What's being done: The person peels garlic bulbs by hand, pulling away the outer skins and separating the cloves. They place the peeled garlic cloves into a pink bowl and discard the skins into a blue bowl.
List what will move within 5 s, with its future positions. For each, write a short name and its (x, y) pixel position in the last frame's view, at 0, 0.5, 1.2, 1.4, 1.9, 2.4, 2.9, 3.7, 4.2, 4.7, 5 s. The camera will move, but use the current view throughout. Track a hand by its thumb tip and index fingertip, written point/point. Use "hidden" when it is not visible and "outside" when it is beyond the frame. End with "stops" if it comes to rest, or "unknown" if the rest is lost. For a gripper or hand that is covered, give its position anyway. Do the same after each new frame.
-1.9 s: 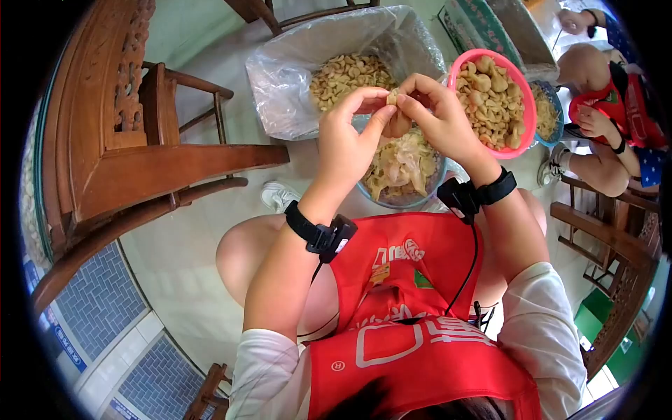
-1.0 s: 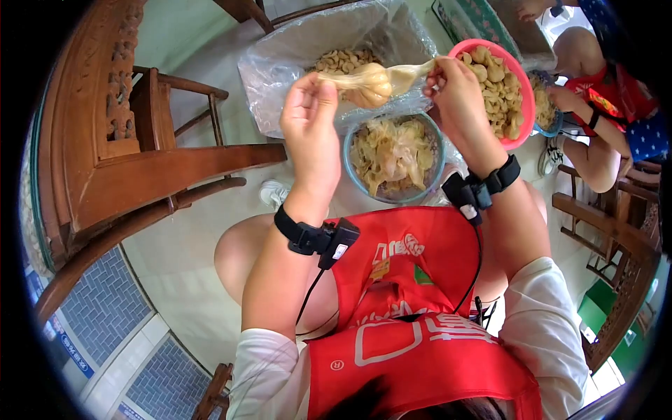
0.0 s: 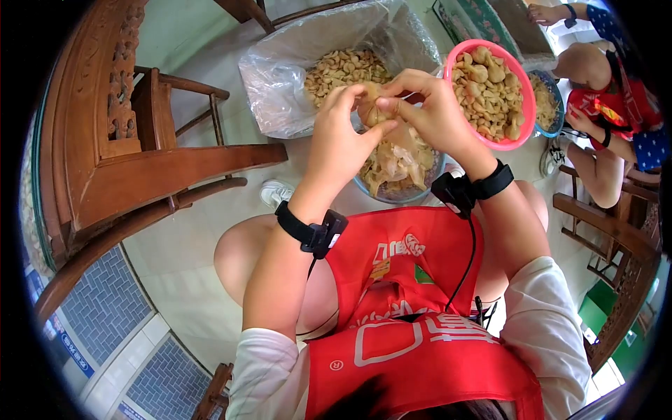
garlic bulb: (373, 108) (382, 96) (365, 89) (384, 111) (370, 127) (369, 121) (322, 104) (321, 113) (362, 114) (363, 111) (360, 100)
left hand: (390, 125)/(365, 92) (389, 114)/(374, 79) (386, 105)/(361, 68) (395, 127)/(385, 87) (385, 139)/(372, 103) (390, 138)/(379, 105) (345, 103)/(328, 86) (342, 120)/(325, 94) (389, 137)/(362, 96) (387, 126)/(358, 99) (367, 103)/(361, 81)
right hand: (384, 103)/(385, 95) (409, 66)/(399, 71) (435, 50)/(430, 52) (401, 75)/(388, 67) (375, 94)/(362, 129) (385, 102)/(389, 119) (413, 98)/(426, 96) (392, 178)/(386, 156) (375, 105)/(373, 95) (371, 107)/(364, 98) (379, 92)/(367, 85)

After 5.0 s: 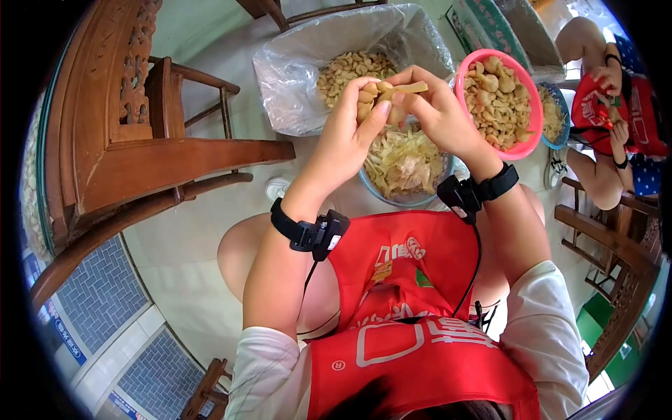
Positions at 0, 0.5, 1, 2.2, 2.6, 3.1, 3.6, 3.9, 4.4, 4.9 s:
garlic bulb: (380, 102) (415, 95) (410, 104) (404, 99) (408, 111) (439, 89) (404, 107) (403, 104) (403, 100) (411, 101)
cluster of garlic cloves: hidden (365, 100) (367, 109) (356, 103) (355, 103) (350, 100) (362, 103) (353, 98) (357, 102) (362, 102)
left hand: (388, 105)/(381, 84) (376, 103)/(375, 91) (371, 102)/(384, 103) (365, 101)/(370, 96) (366, 100)/(371, 94) (359, 100)/(361, 95) (366, 99)/(375, 104) (364, 93)/(368, 98) (366, 99)/(370, 99) (366, 104)/(376, 99)
right hand: (399, 96)/(387, 88) (411, 75)/(395, 76) (385, 106)/(387, 97) (373, 100)/(369, 90) (383, 108)/(387, 97) (411, 85)/(414, 90) (376, 110)/(377, 98) (385, 101)/(388, 99) (375, 96)/(366, 82) (380, 104)/(384, 99)

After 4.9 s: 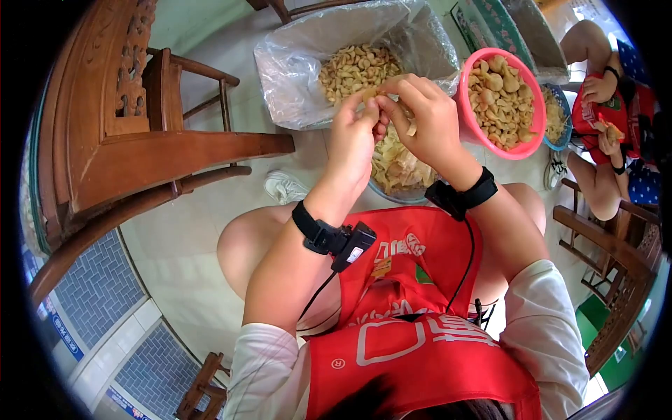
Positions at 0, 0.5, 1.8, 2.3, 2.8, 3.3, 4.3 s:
garlic bulb: (418, 97) (425, 98) (430, 90) (422, 86) (387, 100) (389, 102) (400, 92)
left hand: (372, 98)/(383, 94) (378, 101)/(382, 93) (387, 111)/(385, 104) (407, 137)/(399, 111) (401, 104)/(391, 93) (376, 89)/(375, 91) (375, 90)/(382, 88)
right hand: (386, 99)/(391, 94) (398, 89)/(398, 96) (404, 79)/(406, 95) (433, 48)/(405, 58) (400, 71)/(380, 80) (396, 80)/(392, 93) (394, 79)/(386, 89)

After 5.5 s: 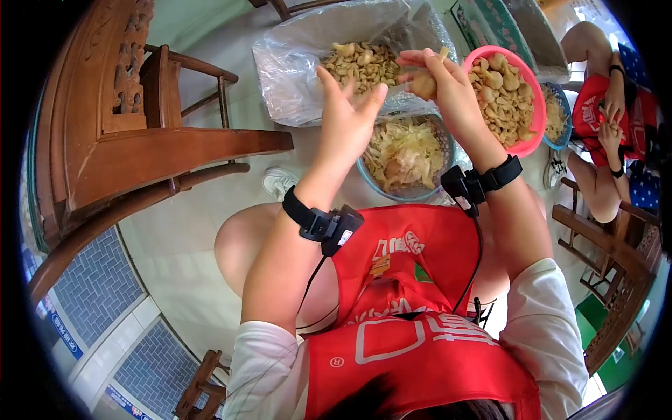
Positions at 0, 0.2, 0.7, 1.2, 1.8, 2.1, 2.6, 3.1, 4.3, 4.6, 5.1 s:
garlic bulb: (423, 85) (405, 91) (379, 87) (378, 93) (376, 88) (383, 99) (387, 101) (388, 109) (374, 97) (379, 100) (383, 98)
left hand: (378, 80)/(340, 69) (400, 97)/(389, 83) (390, 91)/(378, 81) (394, 102)/(371, 87) (389, 90)/(382, 77) (373, 80)/(388, 85) (384, 85)/(384, 81) (384, 96)/(379, 92) (359, 83)/(359, 86) (367, 86)/(366, 87) (390, 92)/(384, 85)
right hand: (424, 53)/(405, 58) (423, 55)/(388, 58) (395, 82)/(392, 80) (396, 86)/(396, 82) (401, 75)/(398, 73) (393, 85)/(387, 81) (397, 83)/(392, 81) (393, 93)/(396, 94) (430, 69)/(429, 74) (398, 103)/(401, 96) (395, 93)/(395, 89)

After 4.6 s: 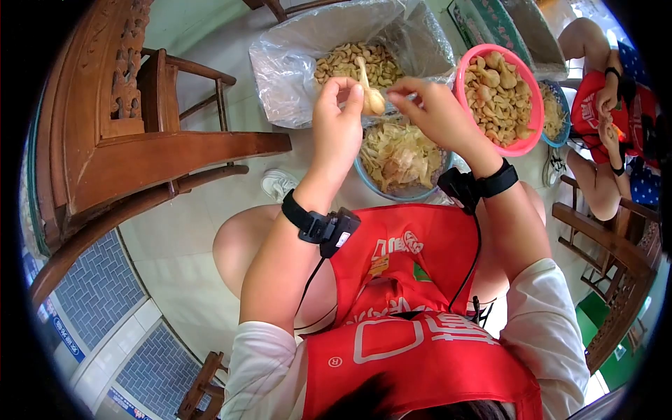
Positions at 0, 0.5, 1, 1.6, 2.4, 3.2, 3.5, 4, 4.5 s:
garlic bulb: (373, 101) (377, 99) (374, 93) (376, 100) (375, 98) (371, 102) (366, 105) (338, 86) (368, 87)
translucent garlic skin: hidden hidden hidden hidden hidden (391, 95) (394, 93) (435, 61) hidden
left hand: (360, 88)/(360, 88) (384, 92)/(378, 86) (397, 94)/(373, 85) (399, 113)/(383, 89) (396, 101)/(392, 90) (399, 109)/(372, 92) (401, 111)/(364, 105) (334, 70)/(342, 89) (378, 90)/(366, 72)
right hand: (393, 104)/(396, 96) (388, 94)/(389, 89) (394, 90)/(395, 83) (389, 94)/(391, 93) (407, 96)/(396, 87) (400, 89)/(402, 84) (409, 80)/(410, 77) (456, 54)/(450, 57) (394, 89)/(398, 87)

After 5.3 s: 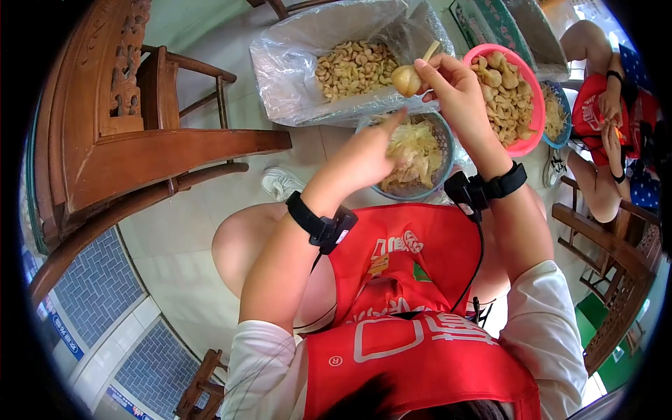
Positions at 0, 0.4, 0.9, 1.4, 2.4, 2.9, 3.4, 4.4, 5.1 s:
garlic bulb: (406, 80) (399, 85) (385, 96) (380, 89) (360, 100) (368, 107) (371, 99) (375, 99) (366, 94)
peeled garlic clove: hidden hidden hidden hidden (392, 91) (392, 42) hidden hidden hidden
left hand: (404, 154)/(405, 110) (402, 143)/(389, 115) (399, 100)/(391, 84) (386, 87)/(385, 79) (380, 90)/(377, 93) (388, 107)/(381, 101) (387, 102)/(376, 87) (386, 102)/(379, 86) (376, 95)/(370, 83)
right hand: (420, 63)/(419, 76) (410, 69)/(410, 79) (397, 85)/(403, 89) (408, 67)/(406, 78) (398, 86)/(391, 92) (414, 61)/(412, 52) (405, 79)/(403, 78) (394, 98)/(392, 93) (398, 93)/(400, 91)

